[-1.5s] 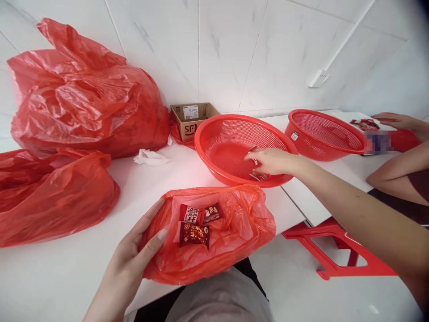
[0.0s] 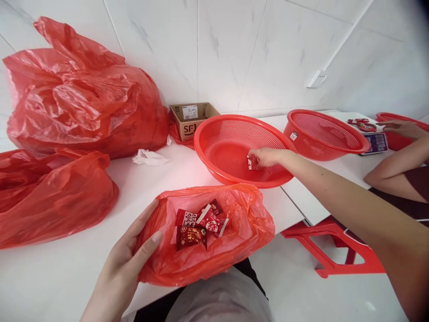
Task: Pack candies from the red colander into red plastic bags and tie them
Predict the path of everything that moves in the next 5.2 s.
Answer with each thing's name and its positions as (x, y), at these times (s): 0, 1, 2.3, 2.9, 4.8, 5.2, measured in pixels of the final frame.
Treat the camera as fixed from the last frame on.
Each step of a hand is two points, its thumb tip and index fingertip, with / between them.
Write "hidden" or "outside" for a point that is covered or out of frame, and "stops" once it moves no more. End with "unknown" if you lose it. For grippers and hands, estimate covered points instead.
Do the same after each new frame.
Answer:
small red plastic bag: (204, 234) (206, 236) (204, 236) (201, 238) (144, 269) (160, 255)
slim dark red candy packet: hidden (217, 169) (200, 204) (200, 204) hidden hidden
red and white patterned candy packet: (253, 162) (233, 200) (228, 156) (185, 231) hidden hidden
right hand: (257, 170)/(249, 161) (222, 184)/(209, 163) (234, 163)/(231, 167) (228, 209)/(215, 201) (285, 106)/(278, 119) (263, 109)/(263, 115)

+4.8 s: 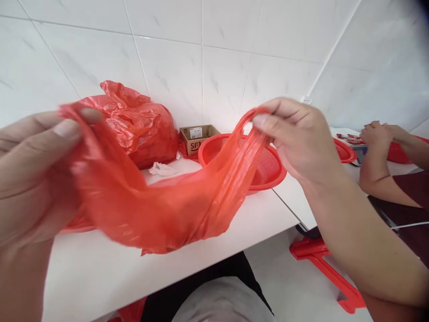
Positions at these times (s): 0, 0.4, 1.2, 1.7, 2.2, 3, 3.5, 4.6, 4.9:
small red plastic bag: (171, 210) (179, 203) (200, 209) (185, 219) (191, 210) (194, 209) (202, 220) (201, 211) (200, 210)
right hand: (241, 127)/(240, 134) (231, 129)/(232, 132) (193, 150)/(196, 155) (192, 164)/(190, 161) (192, 172)/(180, 165) (212, 166)/(214, 175) (194, 173)/(192, 175) (217, 194)/(206, 187) (212, 197)/(208, 200)

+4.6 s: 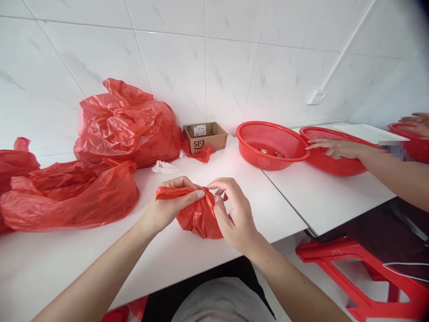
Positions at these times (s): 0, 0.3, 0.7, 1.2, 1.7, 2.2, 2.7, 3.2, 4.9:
small red plastic bag: (200, 216) (199, 214) (205, 219) (198, 225) (193, 227) (161, 193) (182, 221) (177, 215) hidden
left hand: (203, 192)/(196, 196) (202, 191)/(189, 197) (201, 202)/(195, 198) (193, 193)/(196, 191) (186, 195)/(193, 196) (163, 165)/(160, 166) (182, 176)/(179, 183) (178, 173)/(175, 186) unknown
right hand: (218, 198)/(206, 190) (212, 200)/(208, 203) (210, 201)/(203, 191) (205, 195)/(202, 194) (206, 214)/(206, 218) (194, 196)/(188, 191) (195, 199)/(189, 197) (189, 200)/(192, 200) (195, 214)/(196, 207)

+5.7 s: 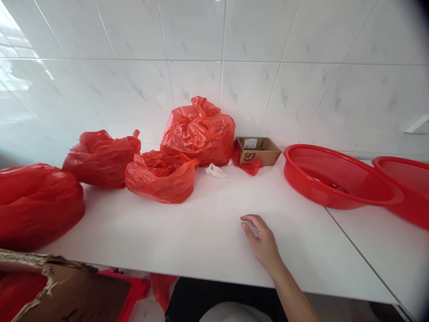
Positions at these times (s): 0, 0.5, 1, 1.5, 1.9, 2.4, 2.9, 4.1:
small red plastic bag: hidden (160, 164) (150, 107) (252, 220) (243, 229) (255, 218) (271, 217) (256, 224)
right hand: (244, 223)/(241, 221) (244, 224)/(239, 225) (245, 223)/(240, 224) (267, 216)/(259, 219) (253, 227)/(248, 216) (318, 214)/(313, 215) (305, 211)/(304, 216) (290, 243)/(294, 248)

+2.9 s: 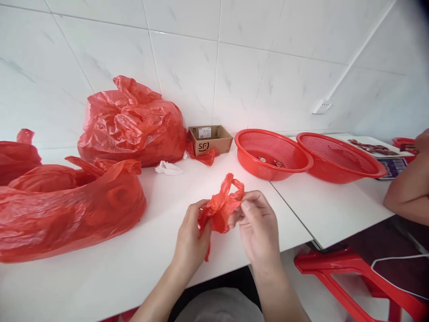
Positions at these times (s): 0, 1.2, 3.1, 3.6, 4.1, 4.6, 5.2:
small red plastic bag: (220, 209) (210, 218) (232, 238) (223, 241) (214, 223) (215, 221) (219, 222)
white and purple candy packet: hidden hidden (245, 177) (229, 213) (236, 211) stops
dark red candy packet with white label: hidden hidden hidden (257, 167) (257, 167) (256, 173) (215, 206)
left hand: (208, 220)/(209, 204) (162, 207)/(161, 203) (193, 217)/(192, 200) (197, 218)/(193, 200) (183, 209)/(179, 189) (179, 222)/(175, 197) (189, 217)/(188, 201)
right hand: (245, 198)/(245, 202) (242, 226)/(247, 228) (247, 183)/(242, 176) (230, 224)/(217, 218) (256, 209)/(240, 188) (258, 180)/(254, 174) (229, 175)/(228, 178)

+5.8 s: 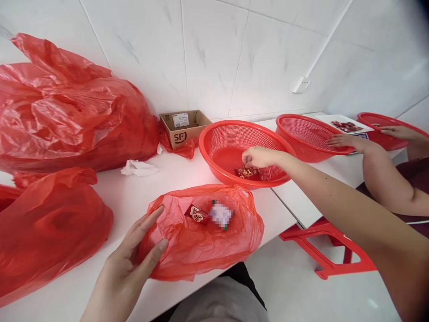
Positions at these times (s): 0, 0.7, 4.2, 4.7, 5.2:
small red plastic bag: (202, 233) (202, 239) outside outside (174, 247)
dark red candy packet with gold print: (246, 172) (186, 229) hidden hidden hidden
left hand: (166, 239)/(160, 208) (164, 227)/(157, 202) (180, 223)/(181, 177) (177, 170)/(183, 213) (164, 204)/(181, 202)
right hand: (247, 168)/(246, 169) (199, 200)/(192, 201) unknown

